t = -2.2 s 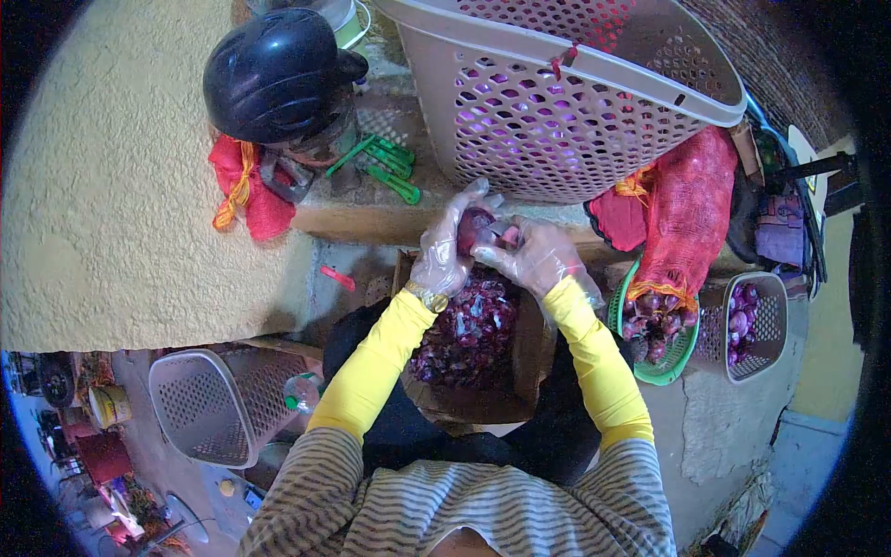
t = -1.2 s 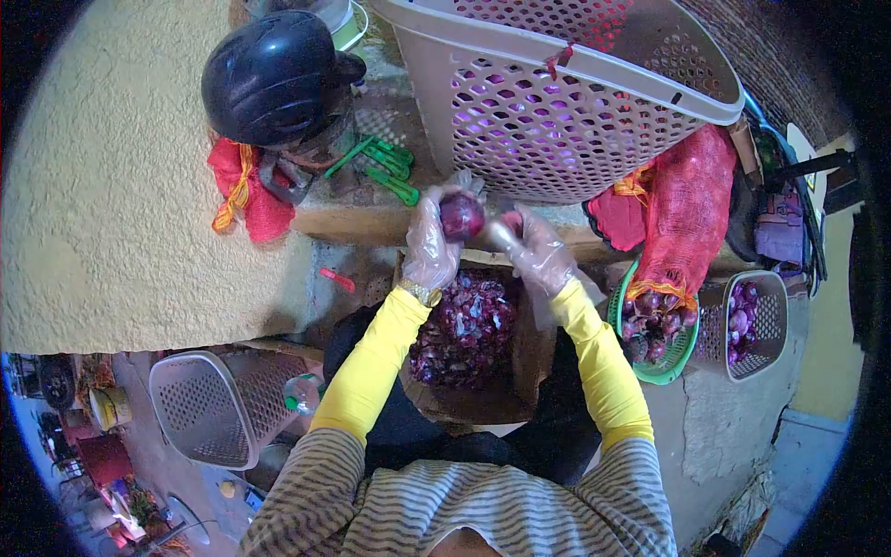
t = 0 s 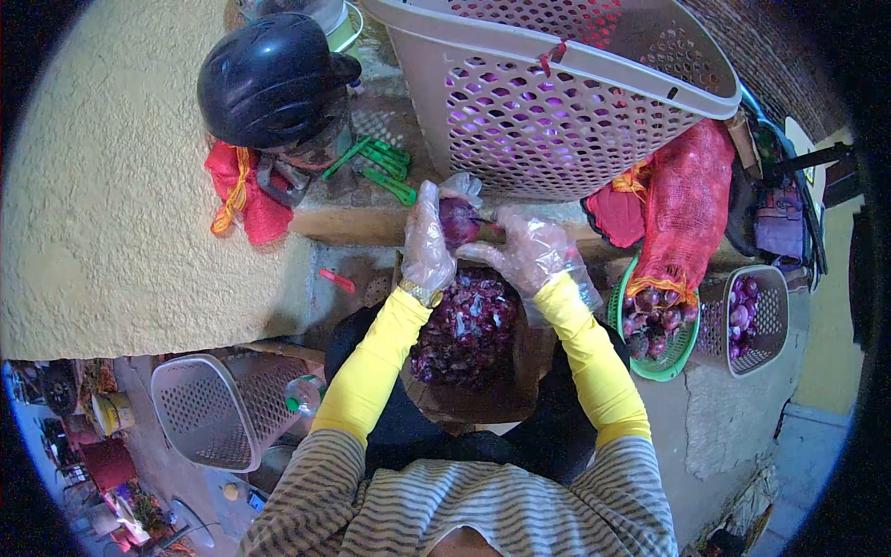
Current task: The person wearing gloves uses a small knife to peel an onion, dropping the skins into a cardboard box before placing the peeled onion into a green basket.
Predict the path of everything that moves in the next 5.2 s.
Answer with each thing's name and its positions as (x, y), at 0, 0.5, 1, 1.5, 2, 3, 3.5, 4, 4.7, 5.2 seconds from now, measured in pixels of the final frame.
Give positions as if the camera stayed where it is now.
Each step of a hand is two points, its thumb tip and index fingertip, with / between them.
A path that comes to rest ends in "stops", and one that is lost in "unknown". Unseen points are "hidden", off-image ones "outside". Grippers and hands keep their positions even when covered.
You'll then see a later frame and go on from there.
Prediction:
red onion: (458, 221) (452, 218) (447, 221) (441, 216) (455, 238) (453, 244) (454, 250) stops
small knife with pink handle: (496, 226) (494, 227) (499, 231) (503, 235) (498, 236) (494, 242) (497, 246) (491, 252) stops
left hand: (426, 188)/(459, 186) (422, 193)/(444, 186) (428, 200)/(440, 179) (412, 186)/(441, 169) (424, 181)/(462, 204) (431, 181)/(462, 218) (434, 185)/(465, 228) (445, 189)/(469, 236) (439, 186)/(466, 234) (449, 193)/(472, 238)
right hand: (466, 254)/(496, 223) (462, 252)/(497, 226) (469, 248)/(488, 217) (470, 258)/(504, 234) (466, 261)/(493, 232) (466, 252)/(494, 252) (469, 274)/(495, 247) (466, 279)/(492, 248) (468, 283)/(481, 243) (466, 276)/(491, 254)

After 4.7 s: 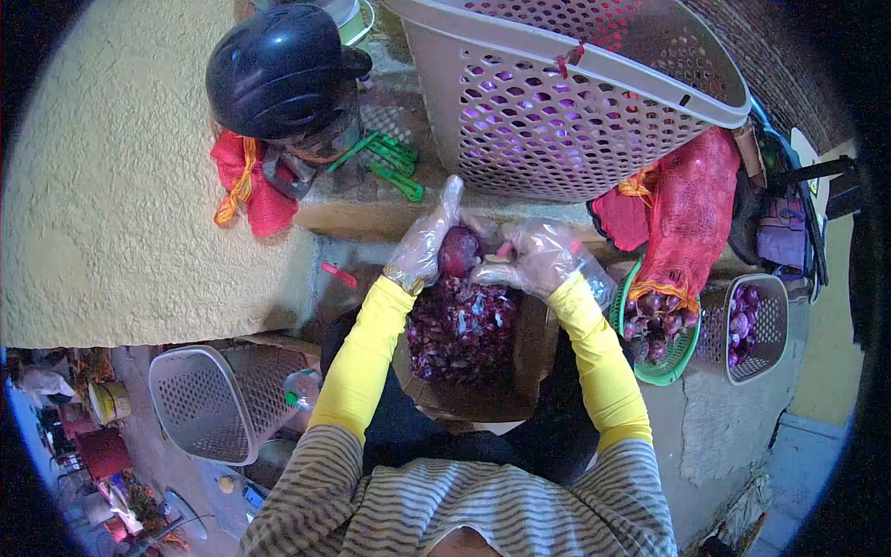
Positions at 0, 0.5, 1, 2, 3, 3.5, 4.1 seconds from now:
red onion: (459, 251) (463, 254) (459, 247) (451, 237) (461, 233) (461, 242) (454, 222)
small knife with pink handle: (503, 251) (499, 253) (498, 269) (490, 282) (503, 266) (496, 279) (488, 282)
left hand: (449, 183)/(475, 232) (459, 190)/(480, 237) (445, 178)/(474, 229) (422, 175)/(467, 205) (432, 180)/(476, 202) (468, 227)/(465, 194) (428, 191)/(462, 190)
right hand: (476, 281)/(489, 241) (474, 273)/(498, 253) (473, 289)/(508, 275) (468, 304)/(502, 285) (481, 269)/(488, 247) (491, 281)/(484, 269) (469, 305)/(481, 279)

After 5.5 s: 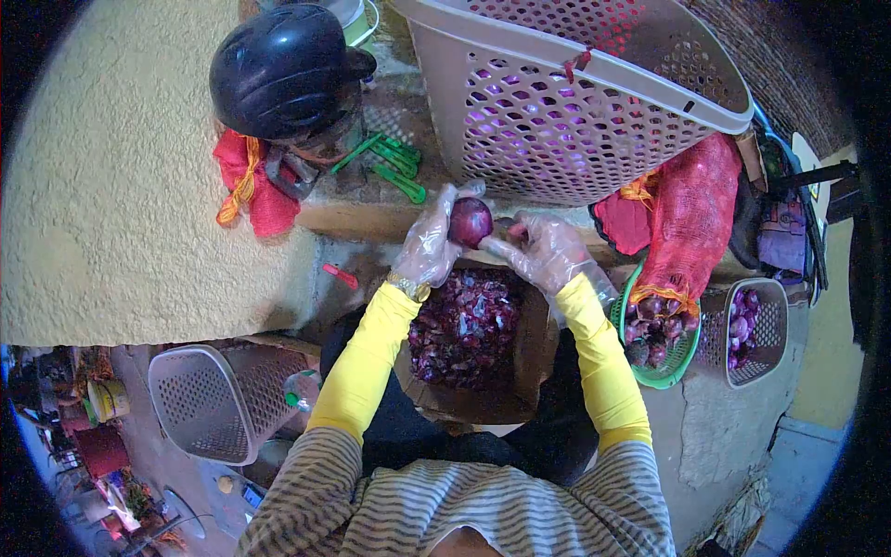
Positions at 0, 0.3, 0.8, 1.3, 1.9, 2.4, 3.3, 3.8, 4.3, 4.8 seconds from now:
small knife with pink handle: (512, 230) (508, 230) (516, 225) (520, 222) (510, 229) (507, 230) (507, 231) (505, 241) (491, 268) (478, 287)
left hand: (448, 186)/(480, 191) (475, 233)/(472, 192) (457, 192)/(481, 182) (453, 192)/(481, 182) (465, 211)/(482, 194) (450, 188)/(486, 192) (462, 198)/(483, 189) (473, 208)/(486, 196) (454, 210)/(476, 198) (435, 192)/(465, 183)
right hand: (485, 251)/(520, 240) (476, 256)/(508, 243) (482, 250)/(517, 240) (488, 245)/(525, 236) (477, 252)/(510, 235) (482, 240)/(509, 244) (478, 260)/(501, 230) (477, 255)/(505, 248) (465, 284)/(497, 267) (458, 319)/(487, 289)

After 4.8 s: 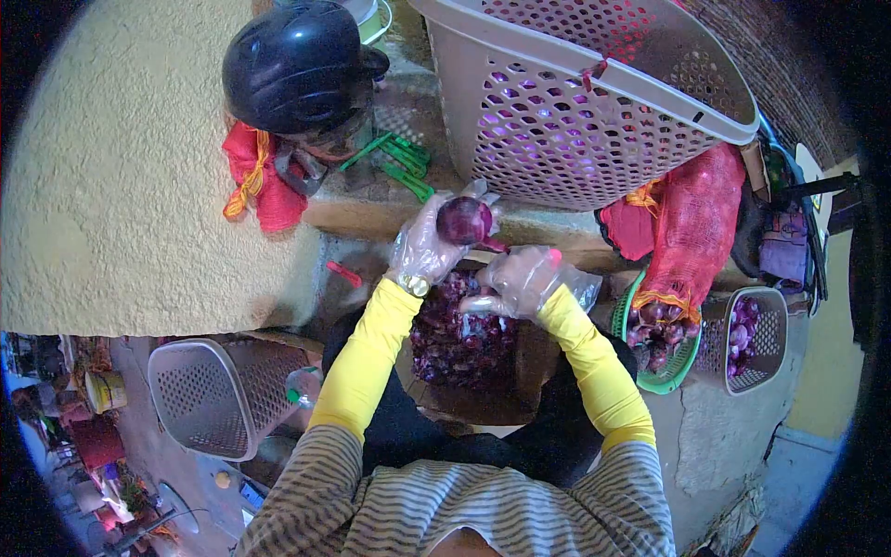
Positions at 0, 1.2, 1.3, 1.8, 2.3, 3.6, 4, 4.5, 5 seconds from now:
red onion: (464, 221) (478, 230) (477, 229) (478, 229) (473, 232) (476, 219) (484, 230) stops
small knife with pink handle: (486, 288) (508, 240) (507, 240) (508, 239) (497, 260) (498, 293) (522, 239) stops
left hand: (446, 193)/(476, 185) (486, 241)/(471, 192) (483, 239)/(466, 189) (484, 239)/(466, 185) (480, 239)/(456, 189) (448, 183)/(490, 192) (481, 207)/(488, 189) (482, 205)/(496, 204) (467, 190)/(497, 189)
right hand: (466, 319)/(494, 290) (480, 255)/(497, 237) (481, 254)/(496, 231) (482, 249)/(503, 250) (471, 271)/(505, 268) (475, 321)/(498, 292) (488, 263)/(522, 246) (487, 253)/(519, 243) (492, 242)/(519, 248)

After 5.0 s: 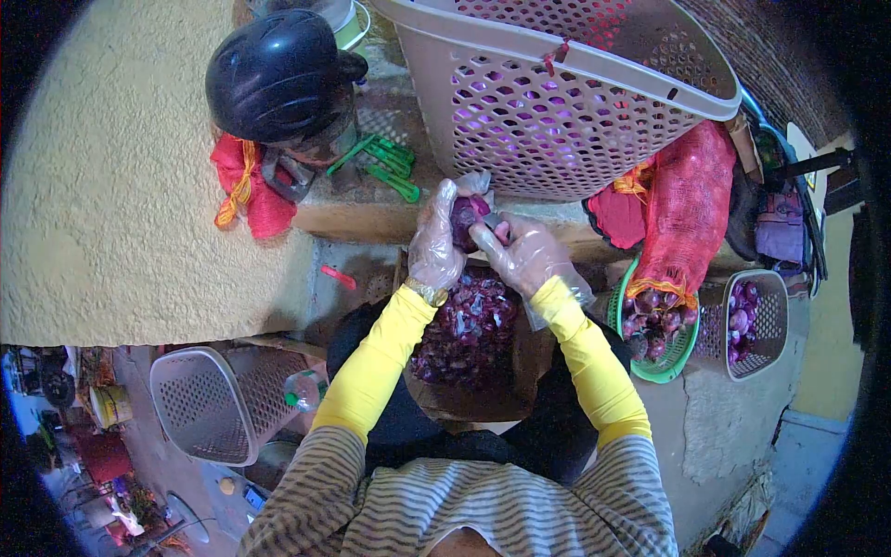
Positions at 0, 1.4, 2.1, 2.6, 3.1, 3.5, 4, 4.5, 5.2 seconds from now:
red onion: (469, 220) (465, 222) (441, 212) (457, 221) (448, 221) (431, 210) (446, 214) (445, 218) (436, 226)
small knife with pink handle: (500, 228) (490, 264) (484, 292) (505, 239) (479, 259) (471, 291) (492, 247) (492, 244) (509, 258)
left hand: (444, 185)/(476, 183) (444, 187)/(471, 196) (424, 192)/(442, 177) (451, 232)/(452, 179) (475, 231)/(427, 181) (390, 185)/(439, 180) (410, 182)/(465, 183) (407, 189)/(456, 183) (386, 196)/(431, 194)
right hand: (472, 236)/(501, 241) (470, 270)/(479, 240) (473, 321)/(489, 294) (468, 264)/(487, 224) (463, 268)/(464, 247) (457, 310)/(473, 293) (451, 266)/(465, 230) (460, 252)/(465, 243) (555, 220)/(519, 227)

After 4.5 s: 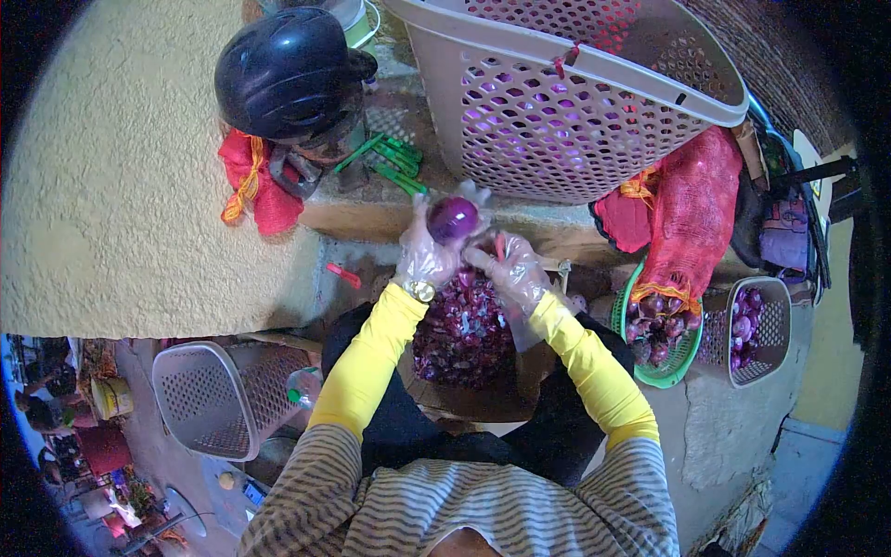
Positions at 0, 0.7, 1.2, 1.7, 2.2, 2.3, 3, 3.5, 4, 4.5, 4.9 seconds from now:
red onion: (452, 219) (443, 226) (452, 228) (456, 226) (461, 232) (461, 233) (452, 222) (461, 223) (465, 224) stops
small knife with pink handle: (498, 245) (516, 259) (599, 488) (600, 478) (550, 291) (536, 256) (532, 224) (510, 226) (501, 224) stops
left hand: (416, 189)/(464, 183) (394, 195)/(439, 194) (483, 238)/(424, 187) (416, 195)/(455, 197) (419, 189)/(466, 204) (421, 189)/(467, 207) (414, 187)/(461, 183) (428, 189)/(462, 175) (431, 190)/(468, 193) (450, 193)/(482, 187) (452, 194)/(475, 185)
right hand: (467, 252)/(472, 243) (562, 222)/(526, 229) (724, 391)/(635, 467) (721, 361)/(659, 439) (587, 234)/(536, 240) (547, 237)/(513, 253) (528, 226)/(512, 230) (473, 240)/(491, 219) (462, 260)/(499, 234) stops

